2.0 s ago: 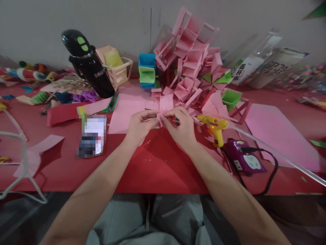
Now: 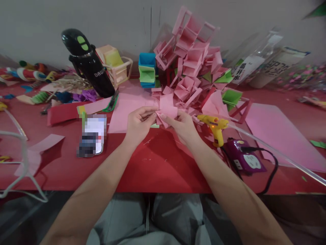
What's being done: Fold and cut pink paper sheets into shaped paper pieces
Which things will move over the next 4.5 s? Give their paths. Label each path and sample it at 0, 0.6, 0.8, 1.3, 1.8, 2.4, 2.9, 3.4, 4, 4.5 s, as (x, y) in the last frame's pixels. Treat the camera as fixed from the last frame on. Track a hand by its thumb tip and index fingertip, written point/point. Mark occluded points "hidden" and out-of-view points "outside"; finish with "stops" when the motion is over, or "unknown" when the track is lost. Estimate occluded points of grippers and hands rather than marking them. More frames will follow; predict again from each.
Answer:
small folded pink paper piece: (165, 116) (166, 116) (166, 116) (165, 116) (163, 112) (161, 118) (160, 121) (161, 125) (158, 127) (157, 130)
left hand: (159, 113)/(158, 109) (159, 114)/(157, 110) (159, 114)/(157, 111) (161, 113)/(158, 111) (158, 113)/(153, 111) (162, 123)/(159, 122) (164, 127)/(159, 126) (164, 129)/(160, 130) (165, 124)/(157, 128) (163, 126)/(151, 130)
right hand: (163, 115)/(162, 113) (162, 115)/(165, 119) (162, 115)/(166, 120) (162, 115)/(166, 118) (168, 111)/(172, 106) (167, 113)/(168, 111) (167, 114)/(167, 115) (166, 115)/(169, 123) (160, 119)/(163, 125) (160, 122)/(164, 127)

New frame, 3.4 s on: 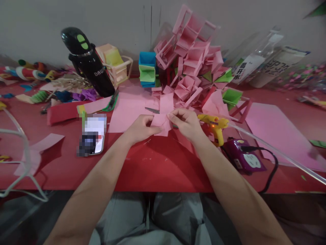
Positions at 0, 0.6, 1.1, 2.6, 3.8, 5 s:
small folded pink paper piece: (161, 125) (158, 126) (158, 130) (157, 130) (159, 124) (157, 125)
left hand: (164, 129)/(161, 130) (166, 123)/(157, 127) (164, 125)/(151, 129) (160, 121)/(155, 126) (157, 117)/(156, 122) (161, 118)/(154, 124)
right hand: (166, 114)/(170, 122) (160, 118)/(163, 124) (161, 121)/(164, 127) (162, 122)/(166, 128) (161, 119)/(165, 124) (160, 120)/(169, 128)

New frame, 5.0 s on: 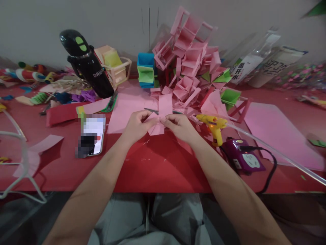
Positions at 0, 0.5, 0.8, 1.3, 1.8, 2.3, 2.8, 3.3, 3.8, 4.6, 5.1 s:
small folded pink paper piece: (156, 125) (156, 123) (154, 122) (154, 122) (156, 121) (156, 121) (157, 119) (157, 117) (155, 122) (155, 122) (157, 119)
left hand: (160, 118)/(152, 124) (157, 115)/(154, 115) (155, 114)/(151, 115) (151, 111)/(148, 117) (158, 116)/(153, 113) (162, 119)/(156, 114) (160, 117)/(155, 112) (156, 113)/(155, 112) (154, 111)/(153, 113) (153, 111)/(153, 112) (159, 116)/(154, 115)
right hand: (158, 120)/(167, 129) (159, 117)/(166, 127) (160, 117)/(166, 126) (159, 116)/(165, 127) (163, 115)/(168, 126) (161, 117)/(168, 126) (161, 115)/(168, 125) (163, 114)/(171, 124) (157, 120)/(167, 128) (157, 120)/(167, 128) (162, 116)/(170, 126)

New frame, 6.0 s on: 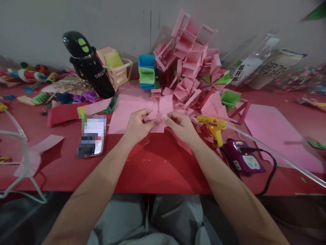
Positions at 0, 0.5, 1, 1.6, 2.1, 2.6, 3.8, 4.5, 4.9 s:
small folded pink paper piece: (157, 122) (155, 119) (154, 116) (160, 122) (158, 122) (158, 126) (160, 141) stops
left hand: (163, 121)/(158, 117) (159, 117)/(154, 115) (154, 112)/(150, 110) (161, 122)/(159, 115) (156, 123)/(159, 110) (157, 122)/(155, 117) (158, 133)/(157, 134) (150, 138)/(153, 140) (150, 137)/(154, 141)
right hand: (162, 117)/(168, 126) (161, 117)/(166, 127) (164, 116)/(168, 127) (165, 116)/(162, 110) (162, 122)/(157, 111) (162, 121)/(155, 114) (163, 132)/(162, 133) (166, 137)/(164, 140) (167, 139)/(164, 143)

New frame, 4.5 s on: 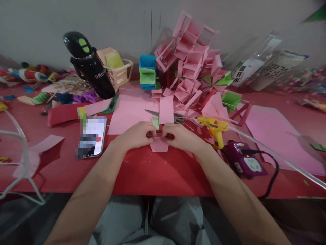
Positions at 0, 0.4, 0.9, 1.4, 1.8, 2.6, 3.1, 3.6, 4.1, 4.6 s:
left hand: (150, 139)/(153, 141) (150, 138)/(154, 142) (158, 136)/(154, 138) (156, 139)/(156, 139) (154, 134)/(154, 136) (151, 139)/(151, 143) (156, 134)/(154, 138) (155, 136)/(155, 136) (154, 136)/(156, 136) (156, 136)/(155, 134)
right hand: (166, 138)/(164, 141) (167, 140)/(164, 144) (167, 142)/(164, 146) (165, 138)/(161, 139) (162, 135)/(163, 136) (166, 140)/(164, 143) (166, 137)/(164, 140) (164, 137)/(166, 137) (167, 136)/(165, 137) (164, 135)/(167, 134)

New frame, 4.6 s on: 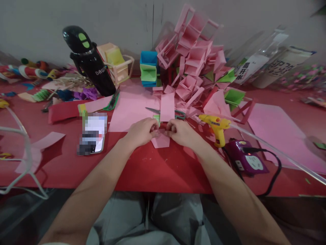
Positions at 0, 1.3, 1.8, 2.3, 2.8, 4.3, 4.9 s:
small folded pink paper piece: (161, 139) (164, 128) (163, 135) (163, 133) stops
left hand: (157, 133)/(156, 131) (160, 127)/(162, 129) (156, 139)/(160, 141) (156, 134)/(154, 138) (154, 137)/(155, 138) (156, 134)/(154, 134) (155, 134)/(154, 134)
right hand: (165, 133)/(168, 132) (168, 129)/(165, 130) (168, 140)/(164, 140) (167, 134)/(168, 137) (168, 134)/(166, 135) (165, 137)/(165, 137) (170, 136)/(168, 136)

